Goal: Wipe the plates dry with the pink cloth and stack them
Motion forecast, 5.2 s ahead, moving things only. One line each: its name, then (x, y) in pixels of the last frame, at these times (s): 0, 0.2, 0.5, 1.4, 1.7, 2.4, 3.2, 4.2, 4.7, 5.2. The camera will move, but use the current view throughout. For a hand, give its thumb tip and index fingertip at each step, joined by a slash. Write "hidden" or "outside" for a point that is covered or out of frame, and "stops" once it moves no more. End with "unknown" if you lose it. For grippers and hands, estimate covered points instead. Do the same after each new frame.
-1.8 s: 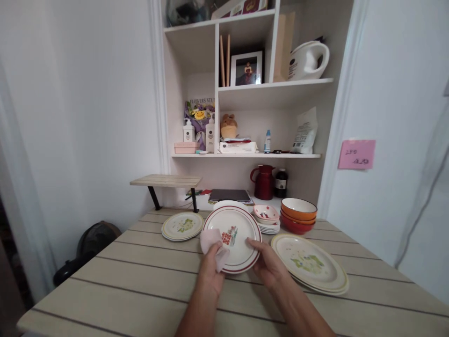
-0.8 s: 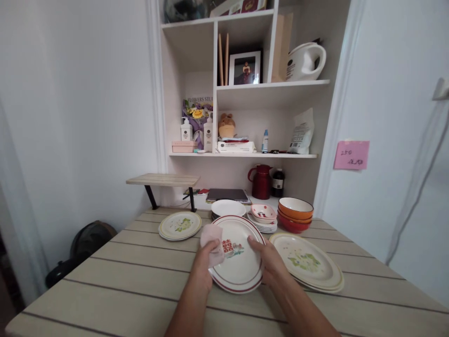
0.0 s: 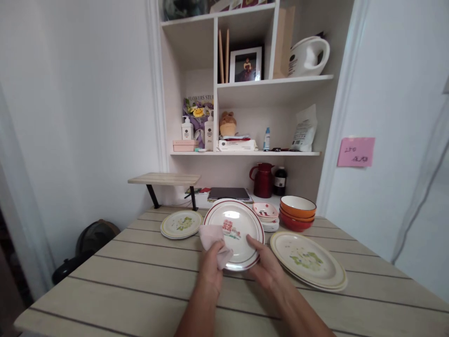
white plate with red rim: (234, 233) (238, 231) (236, 235) (239, 250) (238, 241) (243, 254) (242, 266) (238, 243) (237, 252) (235, 262)
left hand: (226, 240)/(222, 232) (229, 239)/(218, 228) (227, 240)/(221, 230) (226, 241)/(226, 237) (228, 242)/(230, 238) (224, 254)/(226, 244) (229, 252)/(230, 245) (231, 245)/(230, 240) (222, 248)/(224, 239) (223, 247)/(223, 240)
right hand: (244, 236)/(234, 233) (248, 234)/(239, 230) (245, 235)/(235, 232) (249, 238)/(250, 226) (249, 236)/(256, 225) (256, 238)/(251, 218) (249, 242)/(247, 231) (249, 237)/(241, 231) (255, 245)/(248, 223) (245, 243)/(238, 239)

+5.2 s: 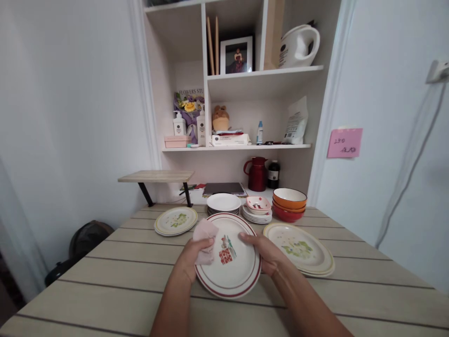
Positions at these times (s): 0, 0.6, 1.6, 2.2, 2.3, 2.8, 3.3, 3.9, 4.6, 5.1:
white plate with red rim: (228, 256) (226, 245) (233, 231) (227, 240) (227, 240) (223, 247) (216, 259) (221, 248) (221, 247) (222, 243)
pink cloth: (204, 238) (202, 236) (217, 250) (202, 216) (225, 236) (226, 249) (228, 247) (216, 228) (230, 238) (219, 226)
left hand: (216, 242)/(216, 235) (211, 236)/(211, 234) (228, 242)/(227, 246) (210, 225)/(198, 210) (226, 249)/(212, 218) (216, 258)/(224, 245) (235, 274)/(241, 264) (225, 243)/(227, 234) (233, 260)/(239, 250) (228, 240)/(230, 228)
right hand: (237, 236)/(231, 233) (235, 233)/(230, 231) (248, 226)/(239, 225) (241, 231)/(231, 231) (241, 230)/(229, 229) (240, 230)/(222, 232) (232, 233)/(220, 242) (237, 230)/(225, 231) (238, 229)/(224, 234) (239, 228)/(226, 228)

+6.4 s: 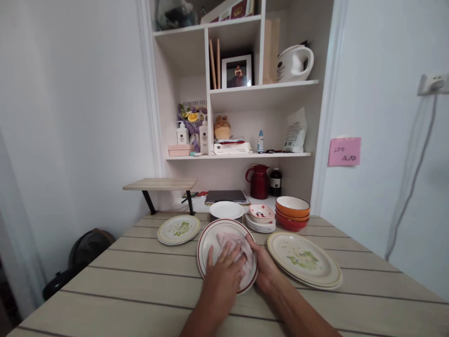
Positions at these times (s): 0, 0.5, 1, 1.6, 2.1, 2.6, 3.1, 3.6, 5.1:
white plate with red rim: (227, 256) (224, 257) (221, 258) (238, 242) (229, 251) (225, 258) (233, 246) (223, 256) (231, 249)
pink cloth: (234, 250) (231, 248) (216, 239) (223, 245) (232, 249) (211, 240) (229, 247) (212, 242) (224, 248)
left hand: (241, 273)/(250, 259) (237, 268)/(247, 251) (226, 254)/(229, 240) (234, 267)/(236, 249) (238, 270)/(246, 250) (222, 255)/(223, 238) (240, 268)/(244, 252) (222, 256)/(226, 242) (233, 267)/(239, 251)
right hand: (243, 236)/(229, 241) (242, 237)/(228, 240) (239, 240)/(224, 241) (257, 230)/(244, 228) (246, 235)/(232, 238) (240, 239)/(226, 241) (251, 231)/(235, 232) (240, 238)/(225, 240) (248, 233)/(231, 235)

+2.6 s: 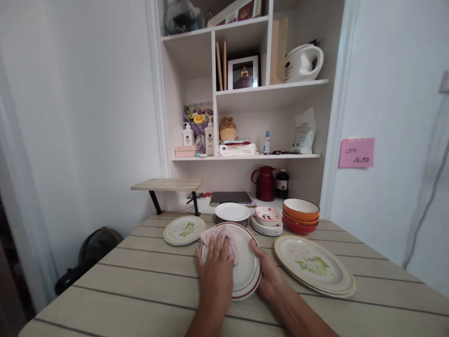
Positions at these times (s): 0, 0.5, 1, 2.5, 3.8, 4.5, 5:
white plate with red rim: (231, 260) (239, 247) (230, 258) (237, 251) (228, 261) (240, 245) (230, 258)
pink cloth: (217, 241) (235, 249) (218, 243) (231, 250) (231, 249) (239, 252) (215, 244)
left hand: (228, 257)/(229, 240) (247, 270)/(251, 254) (229, 258)/(232, 243) (240, 269)/(245, 253) (239, 264)/(244, 245) (249, 271)/(255, 252) (226, 256)/(228, 240)
right hand: (246, 241)/(233, 242) (258, 233)/(241, 234) (246, 240)/(231, 242) (255, 235)/(238, 236) (246, 240)/(231, 241) (260, 232)/(242, 232) (248, 240)/(232, 239)

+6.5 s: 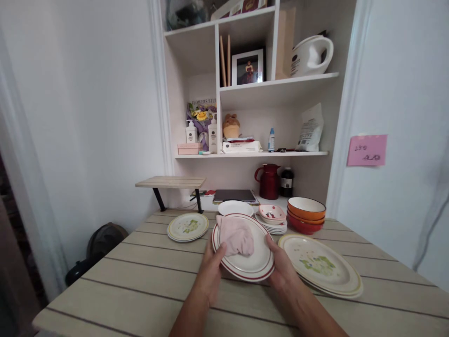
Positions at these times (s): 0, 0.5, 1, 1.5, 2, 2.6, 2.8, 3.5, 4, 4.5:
white plate with red rim: (243, 247) (229, 242) (241, 255) (242, 259) (248, 262) (240, 252) (237, 253) (239, 257) (241, 259) (236, 258)
pink cloth: (236, 235) (236, 235) (232, 241) (241, 246) (231, 256) (244, 241) (244, 260) (244, 238) (225, 257) (243, 239)
left hand: (225, 243)/(217, 231) (215, 241)/(228, 235) (228, 249)/(237, 243) (231, 251)/(241, 245) (229, 248)/(242, 246) (228, 246)/(237, 241) (225, 246)/(237, 243) (226, 246)/(238, 243) (223, 244)/(238, 245) (219, 243)/(236, 242)
right hand: (261, 236)/(248, 235) (255, 239)/(264, 216) (241, 257)/(232, 239) (248, 263)/(242, 250) (240, 268)/(227, 242) (250, 246)/(247, 233) (251, 263)/(246, 253) (249, 245)/(244, 232) (235, 267)/(224, 250) (251, 250)/(244, 238)

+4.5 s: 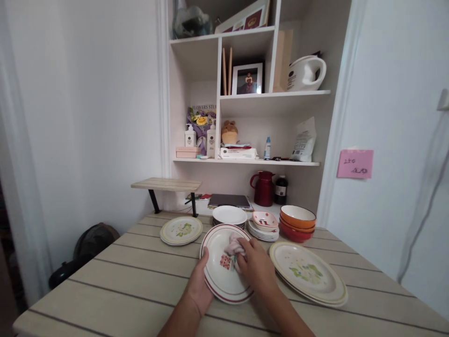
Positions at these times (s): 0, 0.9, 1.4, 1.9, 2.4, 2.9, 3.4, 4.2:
white plate with red rim: (228, 263) (231, 267) (230, 265) (229, 264) (229, 264) (233, 269) (236, 271) (220, 253)
pink cloth: (236, 244) (230, 242) (230, 244) (227, 247) (228, 248) (239, 241) (227, 250) (234, 248)
left hand: (212, 247)/(228, 247) (215, 248)/(231, 249) (212, 247)/(227, 247) (213, 249)/(223, 247) (214, 250)/(225, 247) (218, 250)/(232, 249) (219, 253)/(229, 249) (207, 246)/(216, 239)
right hand: (242, 255)/(237, 243) (237, 249)/(231, 237) (238, 251)/(231, 237) (238, 254)/(228, 239) (238, 255)/(227, 240) (250, 249)/(242, 233) (232, 257)/(224, 242) (246, 256)/(231, 245)

